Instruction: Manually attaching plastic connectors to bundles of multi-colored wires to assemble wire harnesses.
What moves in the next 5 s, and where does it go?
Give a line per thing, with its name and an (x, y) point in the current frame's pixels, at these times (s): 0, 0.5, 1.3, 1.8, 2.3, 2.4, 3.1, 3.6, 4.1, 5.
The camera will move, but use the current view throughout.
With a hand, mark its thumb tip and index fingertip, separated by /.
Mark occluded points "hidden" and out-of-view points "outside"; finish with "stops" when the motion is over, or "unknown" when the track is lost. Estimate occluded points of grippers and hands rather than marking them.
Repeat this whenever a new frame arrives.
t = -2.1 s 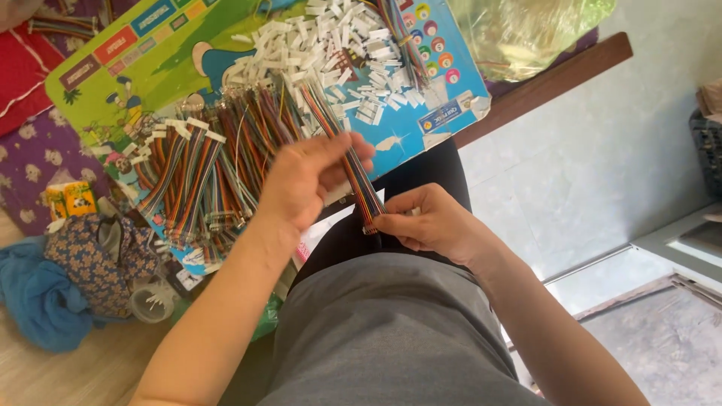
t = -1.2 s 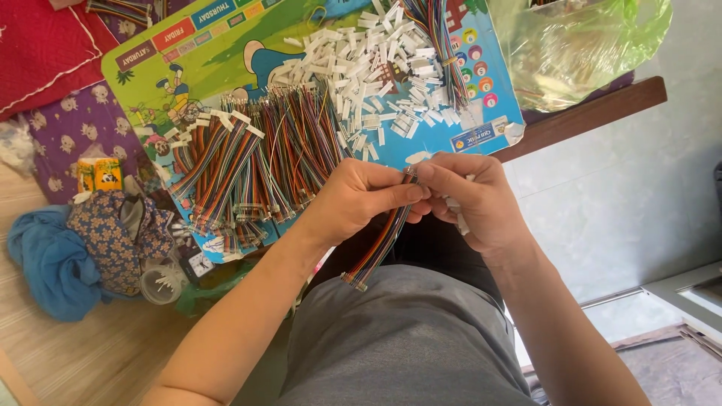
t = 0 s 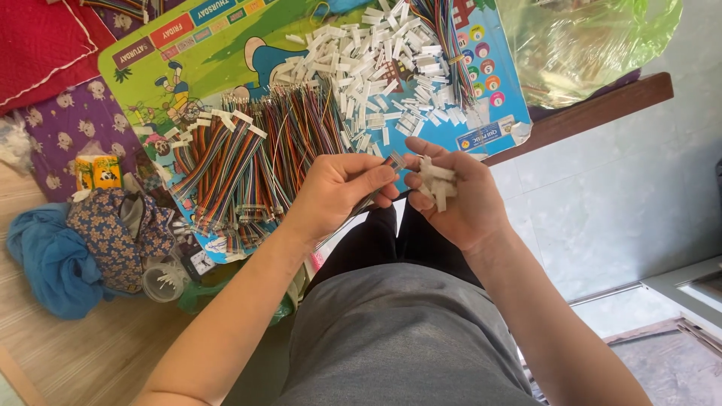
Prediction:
multi-colored ribbon wire bundle: (355, 208) (358, 220) (348, 215) (341, 214) (341, 209) (342, 209) (337, 217) (335, 216) (349, 161) (347, 180)
white plastic connector: hidden (409, 178) (401, 169) (408, 181) (407, 182) (407, 183) (402, 193) (401, 188) hidden hidden
handful of white plastic connectors: (435, 183) (428, 184) (425, 193) (448, 200) (451, 201) (450, 202) (445, 197) (435, 209) hidden hidden
left hand: (395, 171)/(400, 175) (405, 187)/(409, 188) (398, 191)/(400, 191) (394, 199)/(395, 204) (393, 197)/(393, 201) (392, 199)/(392, 203) (390, 207)/(393, 215) (395, 192)/(397, 195) (335, 96)/(347, 90) (323, 106)/(338, 109)
right hand: (437, 163)/(408, 143) (406, 158)/(402, 144) (406, 163)/(395, 167) (415, 186)/(405, 175) (417, 192)/(406, 172) (415, 194)/(405, 174) (407, 199)/(399, 186) (408, 194)/(393, 180) (353, 238)/(351, 230) (372, 249)/(381, 264)

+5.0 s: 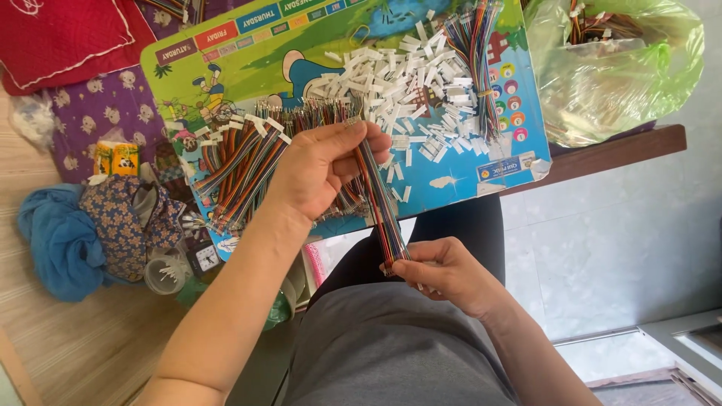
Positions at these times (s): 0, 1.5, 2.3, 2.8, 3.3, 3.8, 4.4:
multi-colored ribbon wire bundle: (377, 197) (380, 242) (382, 230) (364, 237) stops
white plastic connector: hidden hidden (416, 204) (432, 218) (429, 220) (430, 224) (429, 229)
handful of white plastic connectors: hidden (454, 217) (454, 221) (471, 224) stops
left hand: (364, 125)/(377, 129) (417, 204)/(421, 208) (425, 235)/(425, 241) (419, 233)/(420, 236) (416, 235)/(419, 238) stops
right hand: (392, 266)/(400, 282) (454, 170)/(423, 179) (420, 212)/(412, 198) (442, 226)/(432, 208) (434, 227)/(427, 208) (434, 229)/(430, 217) (433, 232)/(427, 222)

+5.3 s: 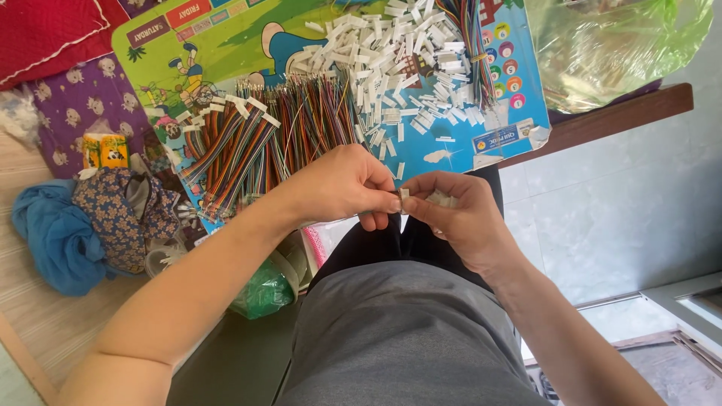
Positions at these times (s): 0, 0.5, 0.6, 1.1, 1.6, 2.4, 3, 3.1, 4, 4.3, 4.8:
multi-colored ribbon wire bundle: (361, 212) (379, 201) (381, 195) (393, 198) (390, 196) (329, 170) (316, 182) (313, 187) hidden hidden hidden
white plastic connector: (404, 200) (404, 194) (406, 197) (417, 200) (418, 197) (434, 187) (422, 186) (419, 186) hidden hidden hidden
handful of white plastic connectors: (442, 201) (442, 199) (443, 201) (454, 207) (454, 206) (465, 220) (455, 207) (454, 209) (414, 202) (398, 212) (424, 215)
left hand: (394, 207)/(399, 215) (386, 194)/(391, 212) (390, 202)/(393, 221) (402, 208)/(400, 231) (405, 206)/(397, 225) (415, 196)/(408, 191) (411, 192)/(410, 184) (407, 193)/(406, 185) (278, 138)/(268, 129) (351, 191)/(348, 171) (356, 171)/(359, 155)
right hand: (402, 207)/(405, 198) (403, 199)/(406, 193) (404, 204)/(405, 195) (414, 206)/(415, 197) (416, 201)/(415, 194) (436, 190)/(428, 182) (425, 192)/(419, 187) (422, 192)/(417, 185) (382, 187)/(386, 188) (372, 181)/(369, 198) (395, 193)/(391, 202)

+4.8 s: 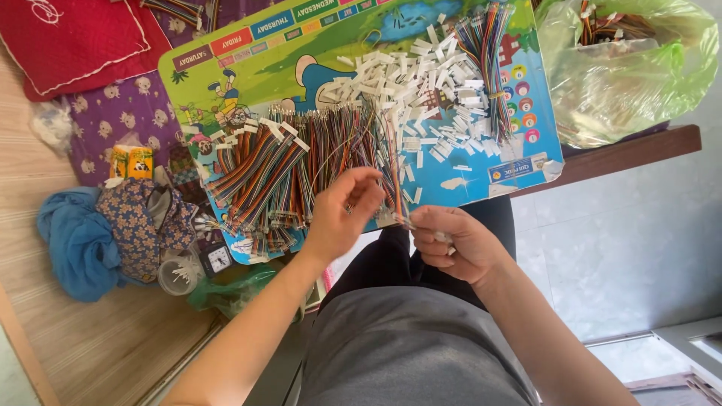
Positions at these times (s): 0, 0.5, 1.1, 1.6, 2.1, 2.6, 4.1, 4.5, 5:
multi-colored ribbon wire bundle: (390, 169) (418, 156) (410, 160) (410, 193) (427, 262) (425, 264) (394, 246) (387, 245) (429, 215)
handful of white plastic connectors: (444, 239) (462, 222) (465, 228) (476, 253) (503, 238) (490, 236) (478, 239) (469, 225) (467, 241)
left hand: (383, 194)/(385, 179) (428, 206)/(442, 200) (441, 207)/(447, 207) (401, 140)/(413, 133) (464, 227)/(459, 229) (463, 229)/(458, 230) (448, 211)/(452, 224) (438, 207)/(437, 225) (446, 216)/(447, 229)
right hand: (418, 217)/(413, 225) (430, 228)/(431, 232) (428, 225)/(432, 232) (443, 261)/(439, 268) (475, 192)/(477, 232) (447, 194)/(445, 205) (471, 183)/(449, 201) (466, 207)/(441, 174) (443, 191)/(434, 200)

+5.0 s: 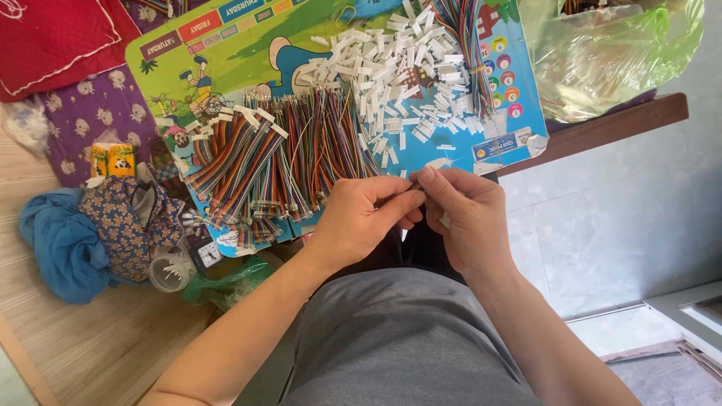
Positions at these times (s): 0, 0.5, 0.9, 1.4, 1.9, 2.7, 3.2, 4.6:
multi-colored ribbon wire bundle: (406, 194) (373, 225) (380, 239) (370, 232) (370, 226) (365, 225) (358, 223) (361, 215)
white plastic connector: hidden hidden hidden hidden (406, 184) (432, 198) (426, 200) (416, 203)
handful of white plastic connectors: (446, 219) (447, 207) (447, 212) (457, 210) (447, 196) (473, 195) (472, 194) (454, 196)
left hand: (421, 194)/(424, 207) (415, 195)/(416, 210) (422, 224)/(423, 235) (417, 210)/(416, 223) (416, 210)/(417, 219) (417, 215)/(417, 226) (411, 213)/(413, 219) (401, 217)/(403, 220)
right hand: (419, 169)/(411, 180) (455, 196)/(418, 159) (430, 205)/(416, 178) (425, 217)/(423, 203) (412, 174)/(409, 175) (439, 208)/(429, 189) (434, 209)/(426, 192) (418, 210)/(417, 199)

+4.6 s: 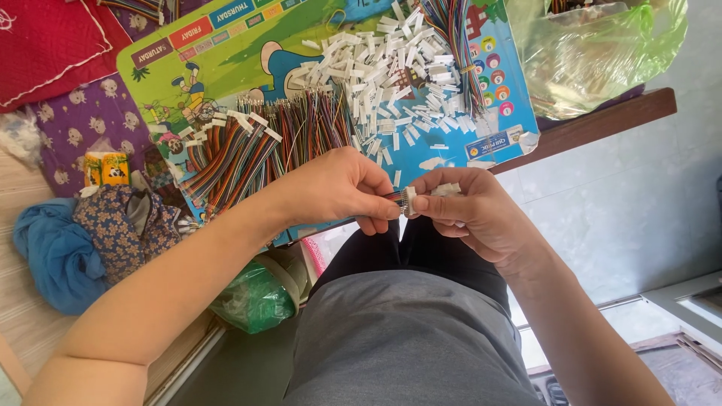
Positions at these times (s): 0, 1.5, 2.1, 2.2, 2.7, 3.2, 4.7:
multi-colored ribbon wire bundle: (355, 214) (351, 197) (349, 198) (348, 199) (360, 194) (366, 180) (371, 189)
white plastic connector: (410, 201) (408, 184) (409, 181) (404, 184) (409, 187) (416, 183) (406, 193)
left hand: (395, 215)/(397, 218) (380, 168)/(386, 180) (384, 187)/(386, 201) (384, 186)/(382, 205) (392, 176)/(389, 195) (390, 183)/(383, 195) (394, 186)/(383, 203)
right hand: (412, 207)/(410, 197) (410, 192)/(406, 181) (409, 189)/(405, 179) (402, 190)/(400, 180) (407, 194)/(403, 184) (414, 190)/(410, 180) (403, 198)/(403, 191)

